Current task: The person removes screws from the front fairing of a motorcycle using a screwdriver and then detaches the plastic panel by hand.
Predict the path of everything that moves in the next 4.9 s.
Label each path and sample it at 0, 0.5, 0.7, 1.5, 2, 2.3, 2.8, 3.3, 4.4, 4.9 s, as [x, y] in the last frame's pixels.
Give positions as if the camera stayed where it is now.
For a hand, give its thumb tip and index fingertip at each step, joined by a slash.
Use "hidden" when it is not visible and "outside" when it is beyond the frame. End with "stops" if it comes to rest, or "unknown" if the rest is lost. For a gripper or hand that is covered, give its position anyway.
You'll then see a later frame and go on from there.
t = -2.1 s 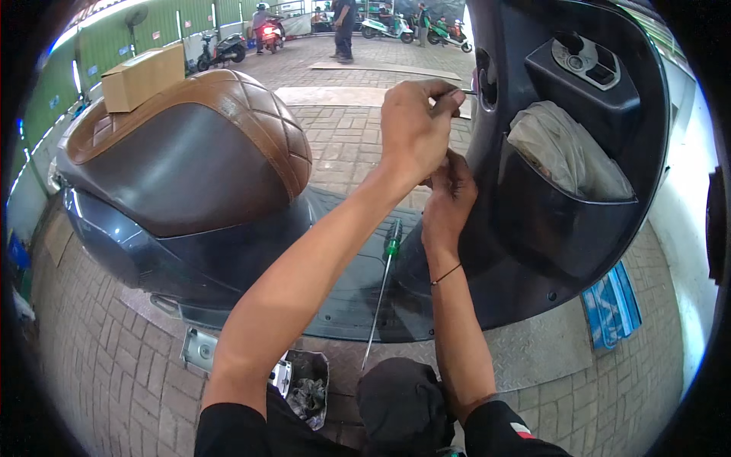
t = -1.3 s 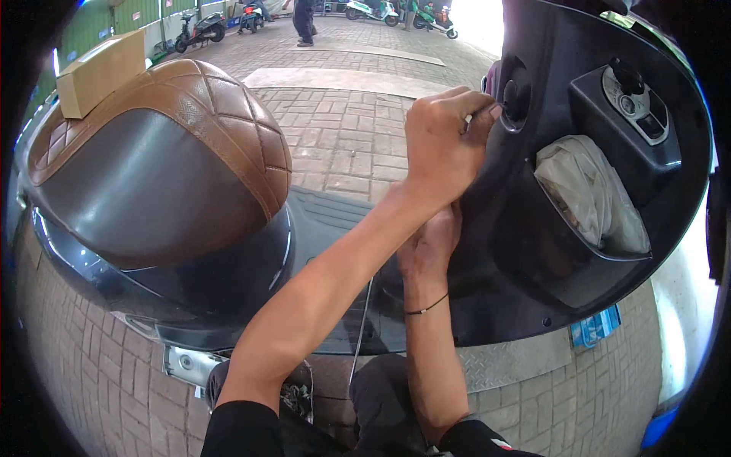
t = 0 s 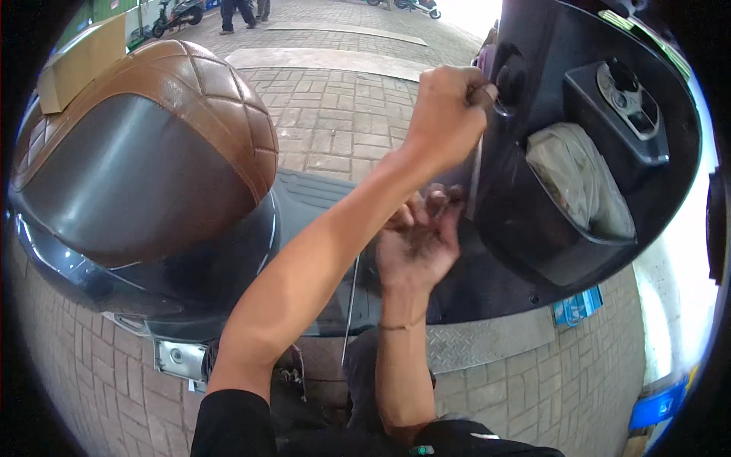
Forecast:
thin silver hex key: [475, 177] [553, 30] [531, 43] [442, 104] [434, 107] [422, 103] [425, 92] [439, 87] [469, 88] [472, 89]
left hand: [489, 87]/[484, 101] [487, 84]/[504, 94] [482, 76]/[476, 75] [371, 148]/[371, 138] [384, 125]/[376, 116] [381, 112]/[366, 101] [370, 77]/[356, 109] [394, 85]/[382, 79] [405, 83]/[410, 76] [401, 82]/[406, 76]
right hand: [463, 203]/[456, 172] [519, 37]/[513, 29] [483, 1]/[484, 5] [449, 100]/[434, 97] [473, 103]/[461, 98] [481, 100]/[470, 94] [465, 88]/[459, 77] [465, 83]/[459, 73] [459, 82]/[453, 79] [459, 82]/[458, 74]

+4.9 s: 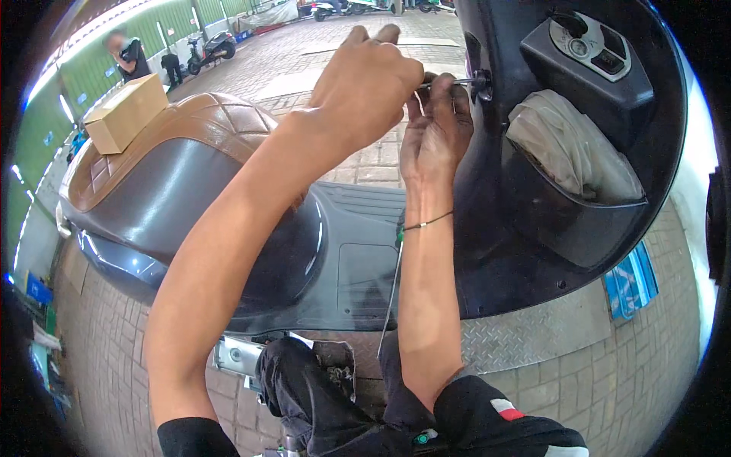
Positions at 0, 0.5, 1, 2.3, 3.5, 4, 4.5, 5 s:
thin silver hex key: [455, 82] [444, 85] [426, 107] [358, 283] hidden hidden hidden hidden
small black plastic luggage hook: [483, 82] [481, 81] [458, 94] hidden hidden hidden hidden hidden
blue metal cantilever toolbox: [629, 283] [629, 283] [629, 283] [629, 283] [629, 283] [624, 264] [637, 259] [636, 260]
left hand: [390, 92]/[394, 85] [392, 96]/[405, 93] [376, 124]/[387, 119] [355, 299]/[348, 303] [389, 225]/[380, 228] [532, 302]/[506, 311] [615, 264]/[615, 263] [610, 246]/[607, 242]
right hand: [439, 79]/[441, 72] [469, 93]/[461, 80] [474, 105]/[455, 88] [323, 383]/[321, 374] [596, 337]/[599, 328] [631, 291]/[641, 288] [617, 294]/[633, 275] [615, 299]/[633, 280]

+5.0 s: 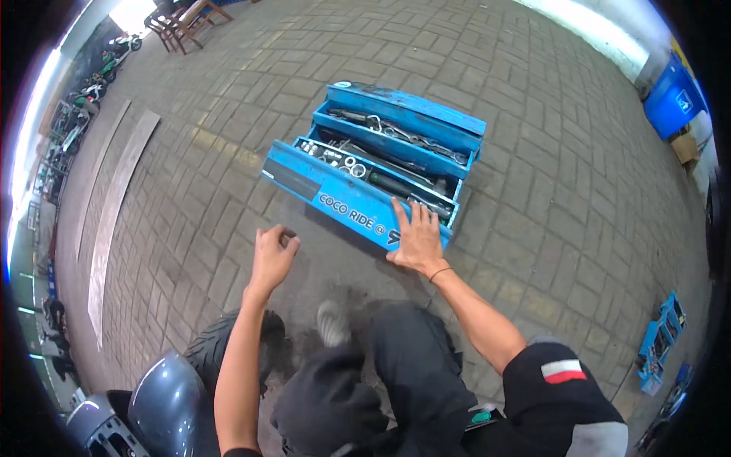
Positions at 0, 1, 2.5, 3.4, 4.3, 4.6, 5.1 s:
blue metal cantilever toolbox: [375, 168] [363, 176] [375, 179] [375, 179] [373, 167] [375, 165] [377, 149]
stubby yellow and black driver handle: hidden hidden hidden hidden [451, 119] [444, 92] [362, 91]
large silver adjustable wrench: hidden [397, 192] [397, 192] [375, 184] [387, 165] stops
left hand: [295, 239]/[289, 235] [293, 235]/[307, 237] [290, 258]/[294, 271] [300, 237]/[307, 253] [332, 195]/[339, 215] [334, 198]/[337, 220] [338, 194]/[336, 197]
right hand: [393, 251]/[397, 198] [386, 261]/[369, 234] [432, 204]/[423, 183] [419, 200]/[413, 191] [446, 123]/[444, 112] [436, 96]/[437, 89] [368, 95]/[360, 91]

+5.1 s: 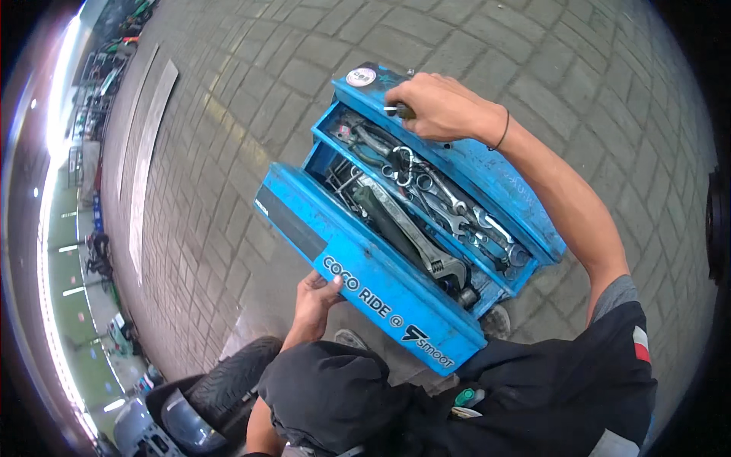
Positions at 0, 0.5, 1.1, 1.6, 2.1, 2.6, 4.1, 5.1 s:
blue metal cantilever toolbox: [411, 217] [405, 234] [400, 237] [408, 231] stops
stubby yellow and black driver handle: [402, 110] [390, 138] [446, 170] hidden hidden hidden hidden [649, 245]
bunch of hex keys: hidden hidden hidden hidden hidden hidden [263, 324] [355, 269]
left hand: [343, 275]/[345, 267] [324, 300]/[329, 292] [311, 314]/[317, 310] [321, 312]/[328, 313] [261, 337]/[257, 325] [301, 287]/[289, 249] [265, 285]/[275, 206] [336, 198]/[351, 193]
right hand: [412, 122]/[401, 106] [403, 145]/[388, 132] [464, 182]/[453, 167] [462, 208]/[435, 188] [385, 217]/[378, 212] [366, 227]/[354, 224] [308, 268]/[282, 263] [613, 116]/[597, 77]

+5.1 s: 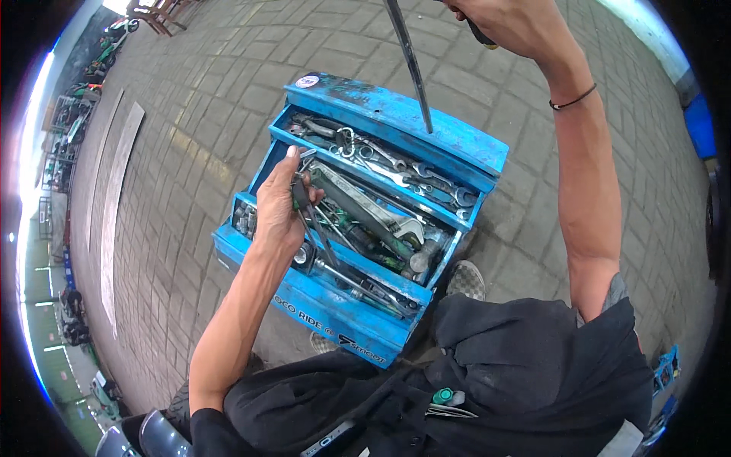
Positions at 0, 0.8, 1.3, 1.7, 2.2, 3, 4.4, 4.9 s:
stubby yellow and black driver handle: [482, 32] [373, 68] [172, 244] [177, 295] [190, 286] [193, 287] [192, 291] [189, 301]
long thick hex key: [411, 63] [336, 112] [175, 294] [201, 310] [212, 303] [215, 304] [215, 309] [211, 318]
chrome socket: hidden hidden hidden hidden [228, 189] [242, 208] hidden hidden
bunch of hex keys: [308, 206] [290, 204] hidden hidden hidden hidden hidden hidden
left hand: [288, 150]/[301, 155] [264, 146]/[285, 133] [138, 278]/[158, 259] [162, 283]/[174, 283] [178, 273]/[186, 275] [181, 274]/[190, 277] [180, 278]/[188, 280] [176, 289]/[185, 291]
right hand: outside [311, 61]/[305, 56] [121, 222]/[125, 218] [239, 213]/[237, 201] [231, 190]/[229, 184] [254, 203]/[239, 200] [251, 199]/[248, 204] [252, 207]/[254, 208]

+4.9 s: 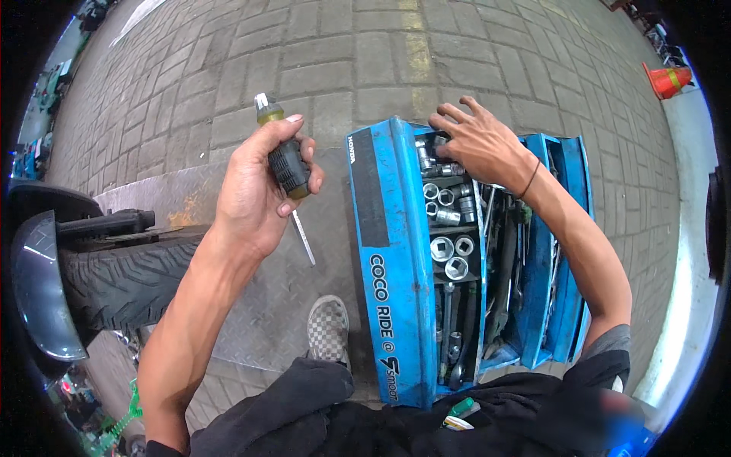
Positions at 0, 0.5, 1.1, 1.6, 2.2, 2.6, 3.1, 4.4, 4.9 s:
blue metal cantilever toolbox: [471, 257] [471, 257] [471, 257] [503, 272] [553, 297] [544, 296] [543, 320] [535, 285] [544, 289]
stubby yellow and black driver handle: [286, 158] [356, 197] [267, 172] [276, 203] [459, 193] [359, 192] [398, 269] [329, 335] [425, 333]
long thick hex key: [298, 225] [340, 233] [297, 246] [308, 270] [441, 266] [366, 269] [391, 334] [336, 380] [413, 374]
chrome socket: hidden [449, 157] [291, 122] [296, 150] [492, 165] [392, 155] [446, 228] [355, 319] [443, 327]
left hand: [289, 115]/[296, 134] [369, 146]/[389, 174] [264, 127]/[300, 141] [264, 158]/[288, 160] [479, 155]/[482, 172] [368, 146]/[390, 162] [428, 243]/[423, 231] [355, 332]/[339, 309] [449, 329]/[436, 293]
right hand: [452, 152]/[447, 152] [465, 152]/[460, 135] [377, 266]/[367, 253] [429, 326]/[432, 299] [608, 226]/[609, 217] [578, 221]/[583, 218] [560, 244]/[581, 218] [553, 169]/[556, 155] [551, 198]/[548, 183]

